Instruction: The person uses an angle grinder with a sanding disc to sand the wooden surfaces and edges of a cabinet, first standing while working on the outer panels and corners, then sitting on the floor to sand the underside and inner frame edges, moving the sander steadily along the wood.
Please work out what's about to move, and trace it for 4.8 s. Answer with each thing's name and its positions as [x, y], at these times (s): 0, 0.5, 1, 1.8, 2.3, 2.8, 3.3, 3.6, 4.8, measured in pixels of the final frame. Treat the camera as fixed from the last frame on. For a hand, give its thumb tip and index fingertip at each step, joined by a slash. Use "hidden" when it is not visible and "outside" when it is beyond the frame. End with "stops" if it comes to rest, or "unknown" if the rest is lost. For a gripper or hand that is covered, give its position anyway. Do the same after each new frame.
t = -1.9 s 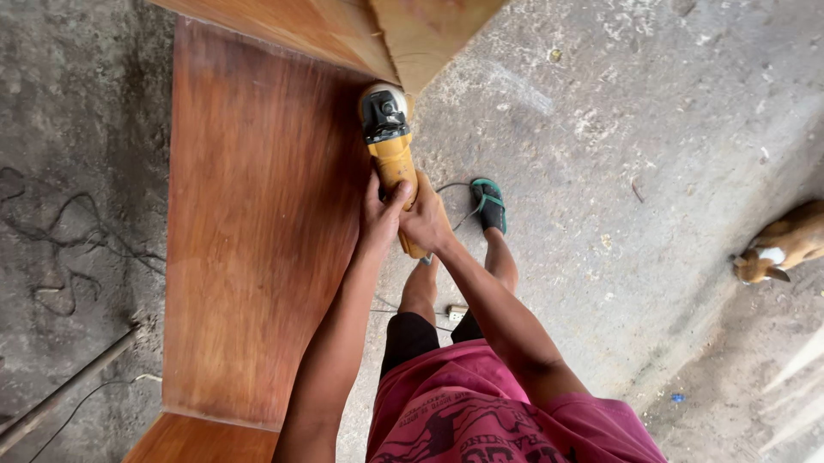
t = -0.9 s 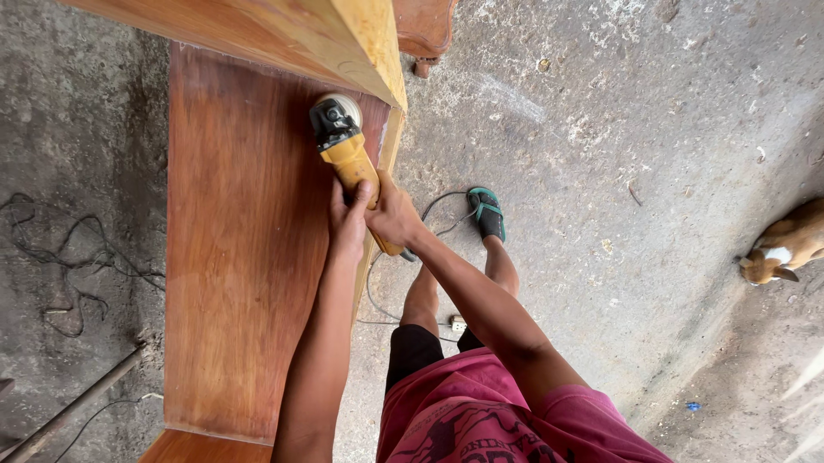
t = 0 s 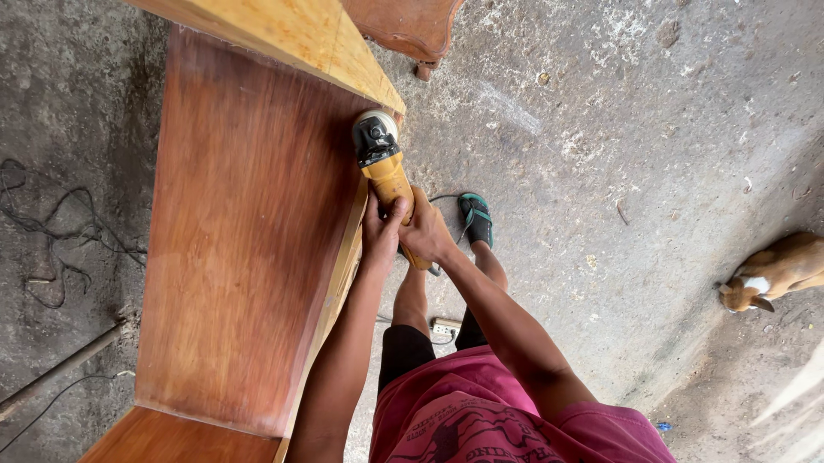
yellow angle grinder: [389, 183] [392, 187] [399, 190] [415, 164] [402, 225] [397, 246] [378, 300] [365, 330] [438, 314]
left hand: [403, 198]/[381, 172] [409, 204]/[383, 178] [419, 202]/[387, 181] [432, 168]/[392, 156] [418, 228]/[380, 220] [414, 252]/[379, 253] [390, 310]/[362, 306] [377, 338]/[357, 335] [526, 381]/[451, 369]
right hand: [387, 217]/[402, 192] [397, 220]/[409, 198] [406, 222]/[416, 201] [429, 203]/[433, 182] [427, 237]/[423, 210] [420, 277]/[414, 248] [406, 323]/[396, 295] [388, 359]/[377, 329] [465, 329]/[455, 313]

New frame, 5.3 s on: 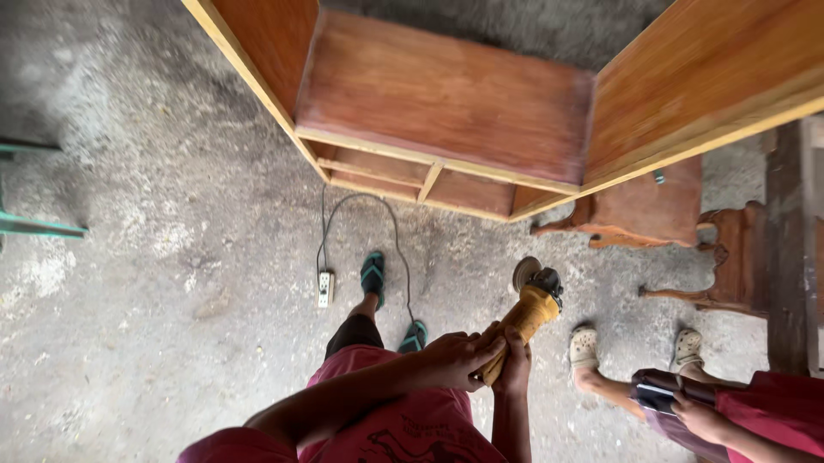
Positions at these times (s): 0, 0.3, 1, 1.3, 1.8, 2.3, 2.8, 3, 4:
yellow angle grinder: [525, 315] [563, 360] [531, 374] [500, 388] outside [497, 419] [489, 325] [485, 308] [404, 264]
left hand: [479, 382]/[504, 339] [352, 345]/[328, 314] [268, 384]/[249, 357] [218, 408]/[208, 384] [212, 440]/[201, 426] [253, 371]/[243, 351] [237, 379]/[220, 368] [261, 366]/[244, 351] [315, 342]/[336, 313]
right hand: [515, 330]/[504, 322] [553, 370]/[533, 358] [525, 384]/[506, 374] [497, 405]/[484, 388] outside/[484, 450] [500, 427]/[490, 405] [498, 330]/[480, 322] [493, 311]/[476, 304] [414, 275]/[404, 263]

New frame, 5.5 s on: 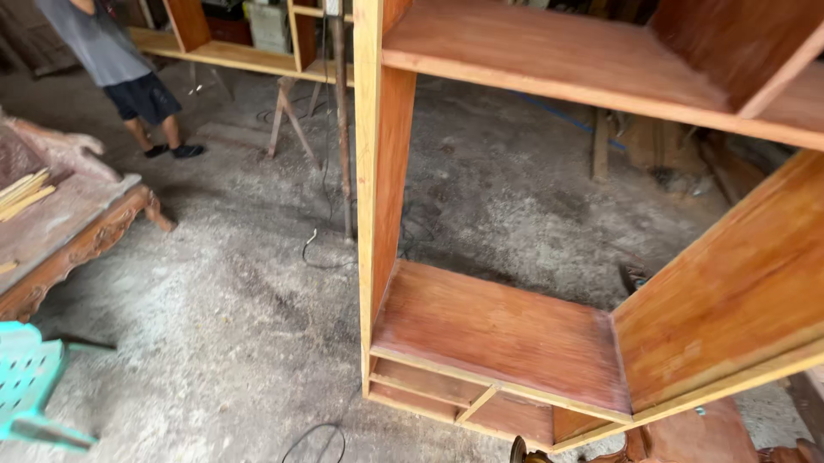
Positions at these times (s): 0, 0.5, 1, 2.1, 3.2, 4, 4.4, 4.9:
yellow angle grinder: hidden outside outside [390, 428] [384, 431] stops
left hand: [228, 444]/[233, 426] outside outside [397, 430]/[394, 423] [390, 435]/[382, 425] stops

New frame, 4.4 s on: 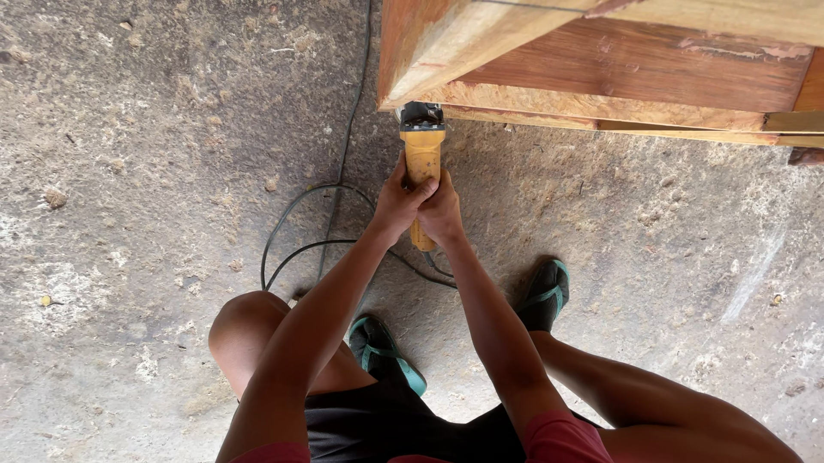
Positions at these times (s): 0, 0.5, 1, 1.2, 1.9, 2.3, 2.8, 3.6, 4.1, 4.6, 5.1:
yellow angle grinder: [422, 165] [424, 169] [433, 168] [442, 172] [423, 170] [440, 168] [476, 168] [466, 170] [525, 176] [526, 172] [557, 171]
left hand: [440, 175]/[413, 141] [443, 179]/[415, 145] [452, 176]/[422, 142] [459, 183]/[434, 146] [442, 178]/[410, 144] [460, 178]/[437, 143] [496, 177]/[466, 132] [491, 176]/[460, 144] [541, 189]/[510, 146] [551, 181]/[523, 144] [577, 185]/[554, 144]
right hand: [406, 187]/[423, 174] [411, 190]/[428, 179] [422, 189]/[439, 178] [422, 189]/[442, 177] [408, 190]/[427, 177] [419, 186]/[441, 175] [436, 180]/[456, 166] [456, 188]/[472, 172] [487, 184]/[507, 170] [502, 183]/[517, 169] [535, 181]/[551, 171]

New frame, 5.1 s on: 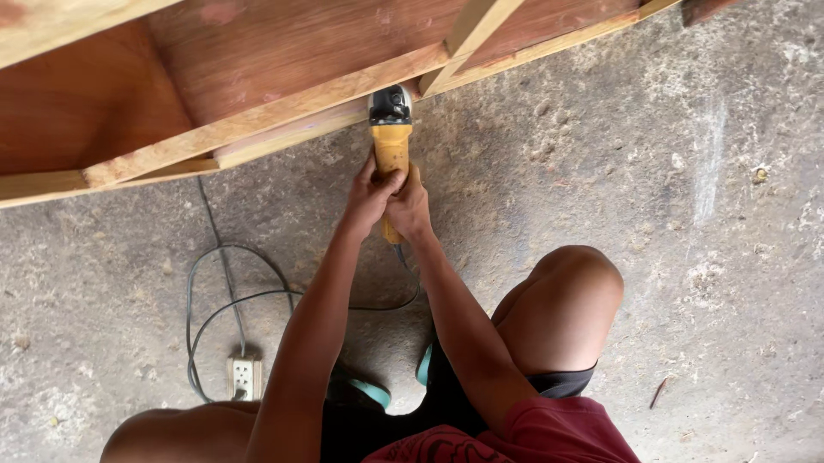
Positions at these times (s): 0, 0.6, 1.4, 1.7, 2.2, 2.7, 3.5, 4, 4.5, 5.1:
yellow angle grinder: [391, 156] [400, 149] [399, 148] [399, 154] [386, 155] [396, 150] [387, 160] [341, 175] [300, 188] [342, 169]
left hand: [408, 163]/[383, 130] [421, 156]/[390, 123] [421, 153]/[389, 121] [421, 160]/[389, 127] [409, 159]/[380, 127] [414, 152]/[385, 121] [402, 167]/[369, 141] [362, 174]/[347, 159] [317, 188]/[292, 169] [360, 176]/[324, 148]
right hand: [370, 176]/[392, 157] [379, 170]/[401, 151] [381, 167]/[400, 151] [380, 172]/[399, 153] [377, 173]/[395, 151] [378, 163]/[397, 146] [358, 183]/[374, 163] [334, 192]/[347, 165] [309, 206]/[315, 181] [306, 202]/[318, 174]

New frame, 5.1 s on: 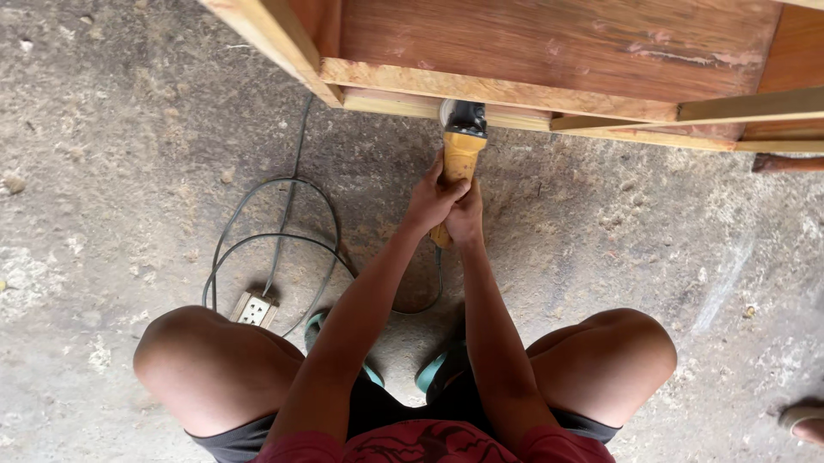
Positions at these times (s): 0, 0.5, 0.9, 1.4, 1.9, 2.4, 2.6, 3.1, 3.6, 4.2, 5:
yellow angle grinder: [458, 162] [387, 140] [382, 136] [420, 146] [426, 154] [441, 157] [436, 158] [443, 206] [443, 203] [433, 157] [396, 161]
left hand: [474, 175]/[444, 134] [406, 146]/[372, 117] [401, 140]/[367, 114] [439, 153]/[404, 119] [443, 162]/[418, 131] [461, 168]/[428, 130] [454, 171]/[420, 129] [457, 226]/[423, 179] [453, 258]/[414, 183] [437, 202]/[432, 134] [401, 193]/[388, 126]
right hand: [414, 177]/[433, 156] [375, 162]/[386, 137] [366, 156]/[377, 134] [394, 162]/[408, 144] [420, 171]/[430, 155] [425, 172]/[442, 150] [419, 178]/[435, 159] [428, 232]/[440, 212] [414, 259]/[430, 225] [413, 202]/[427, 169] [367, 211]/[397, 171]

